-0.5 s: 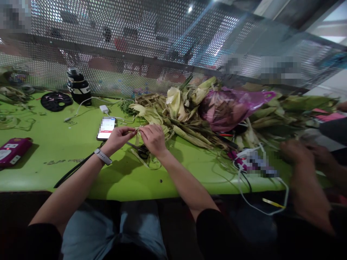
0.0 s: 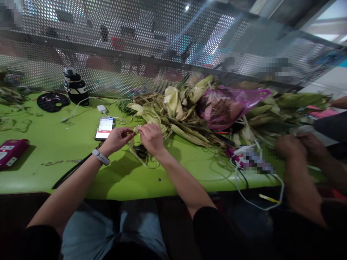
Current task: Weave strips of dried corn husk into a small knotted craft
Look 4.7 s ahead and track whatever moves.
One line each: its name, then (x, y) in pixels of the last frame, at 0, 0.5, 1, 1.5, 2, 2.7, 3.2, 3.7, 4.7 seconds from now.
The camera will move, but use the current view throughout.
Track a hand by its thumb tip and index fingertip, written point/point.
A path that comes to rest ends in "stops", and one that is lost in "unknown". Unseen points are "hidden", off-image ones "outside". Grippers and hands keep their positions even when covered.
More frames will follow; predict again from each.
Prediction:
left hand: (136, 135)/(134, 136) (136, 138)/(137, 136) (136, 135)/(136, 135) (133, 133)/(134, 133) (135, 134)/(136, 132) (126, 127)/(128, 125) (112, 116)/(112, 117) (127, 122)/(133, 134) (130, 126)/(130, 131)
right hand: (139, 130)/(138, 131) (136, 134)/(135, 134) (136, 131)/(137, 132) (137, 129)/(137, 130) (139, 128)/(138, 130) (143, 129)/(140, 127) (148, 122)/(148, 119) (139, 130)/(138, 124) (136, 135)/(134, 128)

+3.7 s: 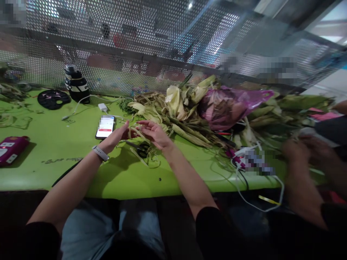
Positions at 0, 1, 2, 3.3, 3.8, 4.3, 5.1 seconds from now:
left hand: (128, 121)/(134, 133) (131, 125)/(131, 130) (137, 132)/(135, 132) (133, 130)/(135, 129) (134, 129)/(133, 127) (132, 129)/(131, 128) (134, 133)/(135, 133)

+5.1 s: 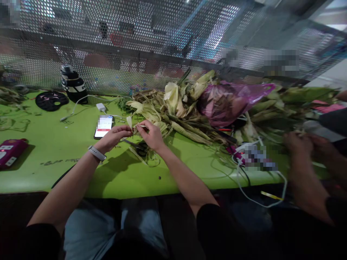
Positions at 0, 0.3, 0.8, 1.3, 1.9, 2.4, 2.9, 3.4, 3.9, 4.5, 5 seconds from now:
left hand: (132, 133)/(133, 132) (134, 134)/(133, 134) (132, 133)/(127, 132) (136, 138)/(136, 131) (135, 135)/(132, 129) (133, 134)/(130, 129) (135, 136)/(131, 130) (135, 136)/(130, 129) (137, 139)/(133, 133) (134, 135)/(132, 130) (135, 135)/(133, 128)
right hand: (137, 126)/(137, 129) (136, 127)/(137, 128) (138, 134)/(141, 134) (138, 126)/(139, 127) (136, 131)/(139, 127) (141, 131)/(141, 130) (134, 135)/(136, 129) (133, 134)/(134, 131) (136, 138)/(134, 138) (140, 128)/(141, 127) (142, 120)/(145, 134)

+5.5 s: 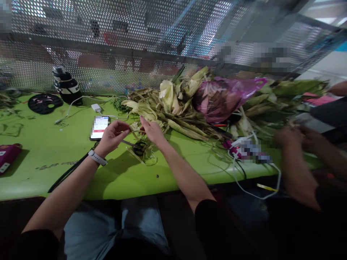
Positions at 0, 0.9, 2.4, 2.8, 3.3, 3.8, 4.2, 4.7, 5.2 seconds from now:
knotted corn husk strips: (136, 129) (135, 127) (132, 130) (132, 133) (127, 130) (128, 129) (128, 130) (130, 129) (131, 127)
left hand: (130, 132)/(128, 128) (132, 136)/(129, 130) (131, 131)/(134, 133) (135, 135)/(131, 140) (129, 132)/(128, 128) (126, 130)/(124, 129) (124, 126)/(124, 128) (129, 127)/(125, 136) (128, 128)/(130, 132)
right hand: (140, 118)/(140, 133) (137, 121)/(134, 127) (133, 125)/(132, 128) (136, 123)/(135, 122) (128, 135)/(128, 135) (131, 132)/(131, 135) (133, 132)/(134, 136) (131, 125)/(132, 132) (135, 122)/(132, 127)

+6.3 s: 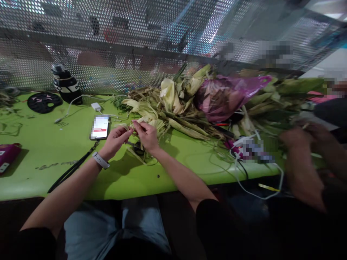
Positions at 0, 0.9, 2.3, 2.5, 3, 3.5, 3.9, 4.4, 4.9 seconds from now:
left hand: (134, 131)/(133, 134) (126, 125)/(128, 130) (136, 139)/(135, 140) (138, 140)/(137, 143) (128, 127)/(134, 128) (131, 128)/(133, 128) (131, 129)/(133, 128) (124, 125)/(127, 131) (130, 138)/(129, 140)
right hand: (135, 123)/(132, 128) (131, 129)/(133, 135) (129, 130)/(128, 128) (129, 129)/(128, 128) (139, 121)/(139, 125) (123, 139)/(126, 143) (123, 142)/(126, 144) (144, 115)/(142, 120) (131, 138)/(135, 141)

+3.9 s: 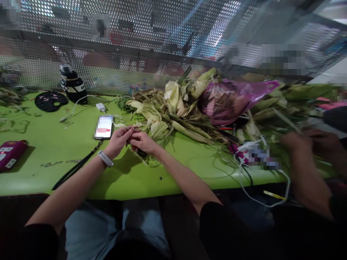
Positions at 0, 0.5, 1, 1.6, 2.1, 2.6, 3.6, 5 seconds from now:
left hand: (135, 130)/(137, 129) (128, 126)/(131, 132) (134, 138)/(133, 141) (125, 127)/(127, 124) (123, 119)/(123, 129) (130, 123)/(130, 134) (134, 128)/(131, 142) (128, 124)/(130, 126)
right hand: (127, 143)/(130, 145) (149, 116)/(147, 122) (135, 139)/(139, 142) (143, 128)/(143, 131) (140, 130)/(137, 129) (136, 133)/(133, 130) (135, 133)/(135, 126) (124, 140)/(126, 137)

